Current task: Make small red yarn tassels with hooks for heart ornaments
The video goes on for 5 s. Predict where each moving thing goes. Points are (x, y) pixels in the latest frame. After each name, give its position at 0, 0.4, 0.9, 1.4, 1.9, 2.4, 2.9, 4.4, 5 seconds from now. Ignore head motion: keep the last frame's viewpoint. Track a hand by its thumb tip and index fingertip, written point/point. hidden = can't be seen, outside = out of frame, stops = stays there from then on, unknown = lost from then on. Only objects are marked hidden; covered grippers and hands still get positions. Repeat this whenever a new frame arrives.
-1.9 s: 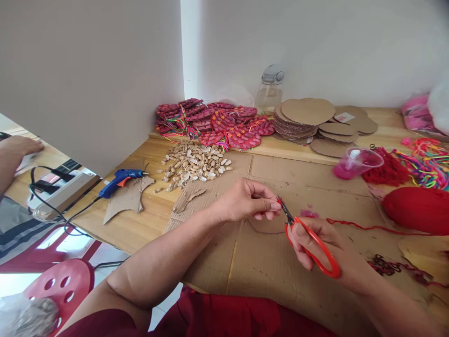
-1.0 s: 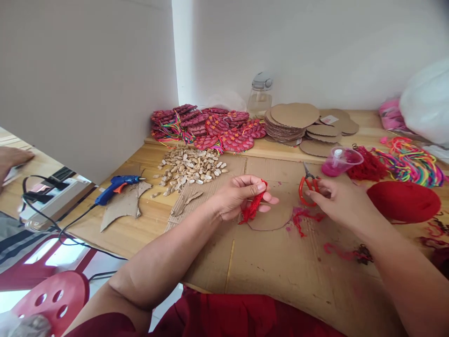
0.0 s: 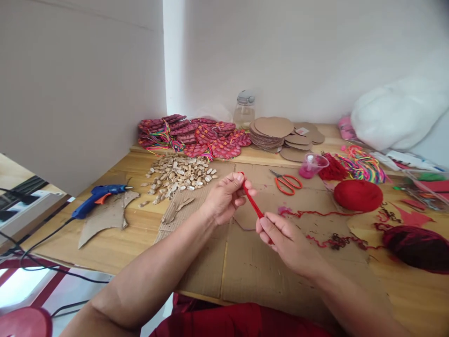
small red yarn bundle: (253, 202) (242, 195) (249, 204) (256, 204) (259, 202) (263, 203) (262, 206) (269, 219) (270, 214)
left hand: (246, 175)/(244, 181) (241, 172)/(238, 176) (246, 175)/(243, 181) (255, 184)/(251, 189) (246, 181)/(243, 184) (248, 184)/(244, 187) (251, 187)/(248, 189) (270, 222)/(275, 226) (267, 216)/(277, 220)
right hand: (261, 218)/(259, 236) (296, 216)/(297, 219) (302, 204)/(301, 197) (249, 211)/(247, 194) (263, 206)/(257, 217) (268, 208)/(266, 221) (266, 211)/(262, 222) (270, 219)/(269, 233) (271, 213)/(272, 228)

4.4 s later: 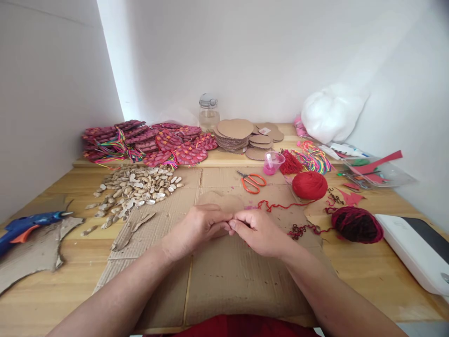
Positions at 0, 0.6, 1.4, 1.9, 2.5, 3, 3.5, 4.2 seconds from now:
small red yarn bundle: (231, 223) (232, 218) (228, 209) (223, 210) (222, 207) (226, 214) (229, 215) (232, 209)
left hand: (231, 227)/(236, 229) (228, 221)/(239, 223) (223, 204)/(223, 208) (221, 199)/(224, 200) (223, 201)/(229, 200) (228, 206)/(234, 205) (230, 209)/(235, 209) (230, 209)/(235, 210)
right hand: (232, 222)/(232, 236) (231, 217)/(235, 231) (230, 216)/(230, 224) (224, 221)/(223, 230) (235, 204)/(230, 199) (229, 212)/(224, 216) (228, 215)/(224, 221) (228, 215)/(223, 221)

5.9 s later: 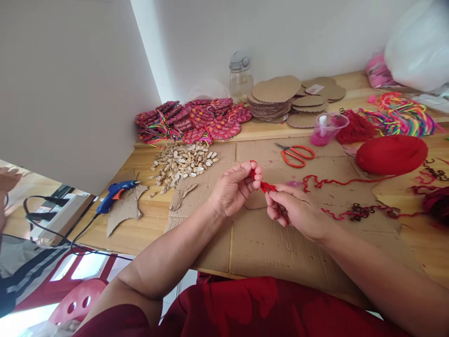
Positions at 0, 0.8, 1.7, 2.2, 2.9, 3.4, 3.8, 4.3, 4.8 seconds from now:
small red yarn bundle: (260, 182) (259, 180) (257, 174) (265, 178) (270, 184) (268, 188) (265, 186) (259, 181) (261, 180)
left hand: (251, 165)/(256, 167) (248, 163)/(253, 162) (251, 163)/(257, 162) (263, 169)/(266, 169) (268, 175)/(275, 174) (272, 180)/(272, 176) (272, 182)/(269, 173) (263, 175)/(264, 167) (264, 176)/(264, 166)
right hand: (269, 192)/(270, 205) (269, 190)/(266, 187) (274, 185)/(265, 185) (269, 186)/(268, 182) (264, 192)/(264, 196) (263, 197)/(262, 203) (260, 200)/(258, 206) (262, 202)/(260, 203) (258, 200)/(261, 203)

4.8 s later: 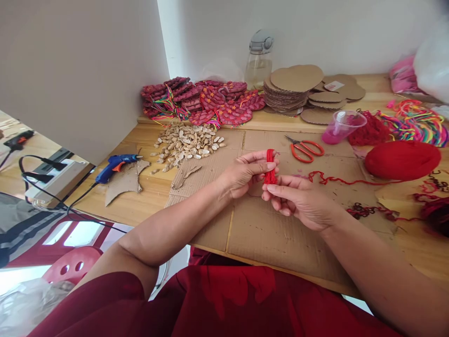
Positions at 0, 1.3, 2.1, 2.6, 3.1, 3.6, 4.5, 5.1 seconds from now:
left hand: (274, 164)/(275, 155) (274, 163)/(272, 153) (279, 167)/(276, 154) (285, 172)/(282, 158) (272, 158)/(270, 147) (282, 169)/(279, 156) (282, 168)/(278, 157) (284, 170)/(278, 160)
right hand: (266, 186)/(266, 191) (270, 183)/(272, 184) (268, 188)/(269, 185) (270, 178)/(270, 185) (277, 177)/(274, 173) (280, 170)/(270, 181) (274, 174)/(267, 185) (270, 175)/(267, 185)

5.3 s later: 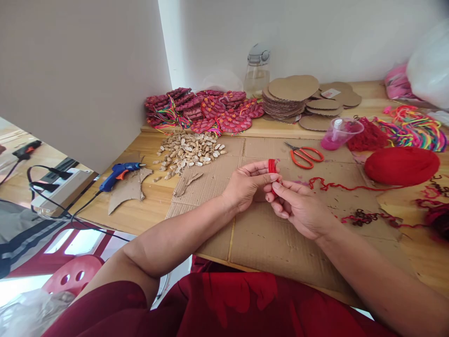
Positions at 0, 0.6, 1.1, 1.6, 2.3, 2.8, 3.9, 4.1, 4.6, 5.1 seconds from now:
small red yarn bundle: (272, 170) (273, 174) (270, 170) (271, 175) (274, 181) (309, 202) (278, 194) (276, 203) (249, 210) (261, 216)
crinkled maroon and pink yarn strand: (361, 218) (361, 218) (361, 218) (361, 218) (364, 213) (364, 225) (344, 215) (343, 217) (353, 221) (317, 245)
left hand: (281, 175)/(277, 167) (274, 165)/(276, 164) (276, 172)/(273, 168) (275, 167)/(270, 167) (284, 179)/(276, 175) (327, 206)/(313, 196) (295, 198)/(279, 189) (291, 213)/(278, 200) (261, 223)/(256, 208) (276, 231)/(268, 213)
right hand: (271, 182)/(267, 191) (270, 183)/(265, 192) (268, 185)/(265, 195) (353, 201)/(348, 207) (381, 215)/(378, 217) (377, 223)/(373, 225) unknown

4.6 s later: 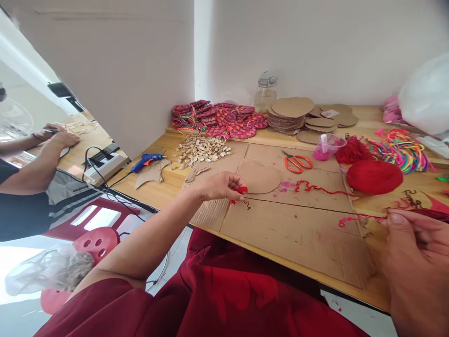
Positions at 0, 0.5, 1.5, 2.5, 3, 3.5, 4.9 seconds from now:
small red yarn bundle: (240, 193) (247, 195) (269, 179) (270, 177) (271, 179) stops
crinkled maroon and pink yarn strand: (316, 208) (280, 218) (279, 181) (290, 183) (289, 186) (288, 189) (297, 184)
left hand: (247, 202)/(246, 194) (254, 204)/(252, 195) (276, 179)/(275, 176) (277, 179)/(276, 177) (279, 180)/(275, 179) (279, 181)/(275, 181) (281, 181)/(276, 184)
right hand: (386, 217)/(389, 209) (312, 205)/(312, 188) (282, 177)/(281, 174) (279, 180)/(279, 184) (279, 183)/(278, 187) (280, 185)/(278, 189) (279, 179)/(279, 181)

